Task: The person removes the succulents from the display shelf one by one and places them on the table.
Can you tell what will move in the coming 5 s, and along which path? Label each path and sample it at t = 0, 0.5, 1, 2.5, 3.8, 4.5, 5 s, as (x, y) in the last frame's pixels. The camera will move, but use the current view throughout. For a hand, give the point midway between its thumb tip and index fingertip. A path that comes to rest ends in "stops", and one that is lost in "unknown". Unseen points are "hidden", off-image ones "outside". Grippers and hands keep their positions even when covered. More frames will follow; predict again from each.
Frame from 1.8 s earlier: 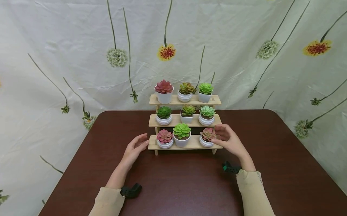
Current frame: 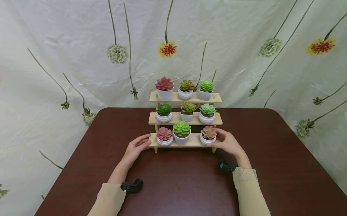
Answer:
dusty pink succulent in ribbed white pot: (208, 135) (209, 134) (212, 133) (232, 127) (227, 131) stops
right hand: (201, 138) (202, 137) (205, 135) (225, 128) (220, 131) (223, 128) (229, 121)

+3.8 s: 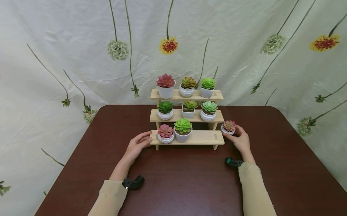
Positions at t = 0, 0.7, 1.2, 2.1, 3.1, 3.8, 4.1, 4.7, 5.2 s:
right hand: (222, 129) (225, 126) (230, 118) (219, 114) (193, 123) (182, 129) (180, 130) stops

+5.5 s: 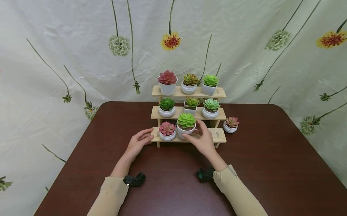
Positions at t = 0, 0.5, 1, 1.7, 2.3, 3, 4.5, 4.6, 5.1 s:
bright green succulent in round white pot: (186, 125) (185, 125) (178, 128) (167, 139) (163, 146) (162, 151) (164, 153) stops
right hand: (181, 126) (180, 125) (173, 130) (162, 141) (158, 148) (158, 153) (169, 144) (170, 142) (171, 134)

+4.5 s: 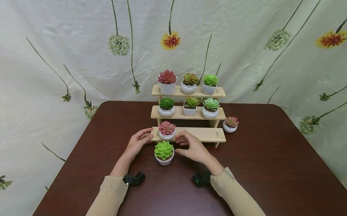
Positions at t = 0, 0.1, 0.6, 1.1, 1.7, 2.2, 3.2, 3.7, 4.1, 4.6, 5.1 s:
rose pink succulent in ribbed white pot: (167, 130) (167, 130) (167, 130) (167, 130) (167, 131) (173, 127) (199, 115) (214, 113) (228, 113) (235, 118) (236, 126)
right hand: (169, 144) (170, 141) (171, 134) (165, 132) (163, 131) (168, 128) (192, 117) (207, 115) (221, 114) (228, 118) (230, 127)

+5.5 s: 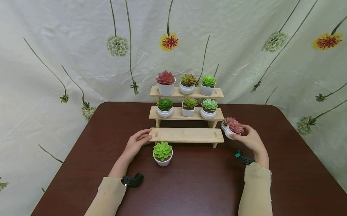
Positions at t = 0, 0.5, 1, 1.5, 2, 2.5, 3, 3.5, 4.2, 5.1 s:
right hand: (228, 130) (227, 131) (226, 131) (226, 133) (228, 126) (224, 115) (213, 113) (204, 111) (202, 111) (199, 113)

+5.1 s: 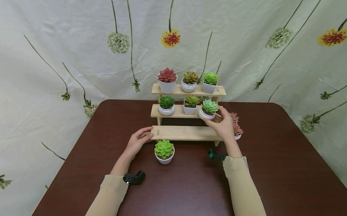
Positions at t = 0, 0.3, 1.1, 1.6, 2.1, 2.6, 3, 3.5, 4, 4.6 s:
pale mint succulent in ribbed white pot: (208, 110) (205, 114) (198, 125) (194, 136) (190, 145) (189, 152) stops
right hand: (201, 111) (198, 116) (191, 127) (187, 136) (183, 146) (182, 153) (181, 152) (183, 147) (190, 128) (190, 109)

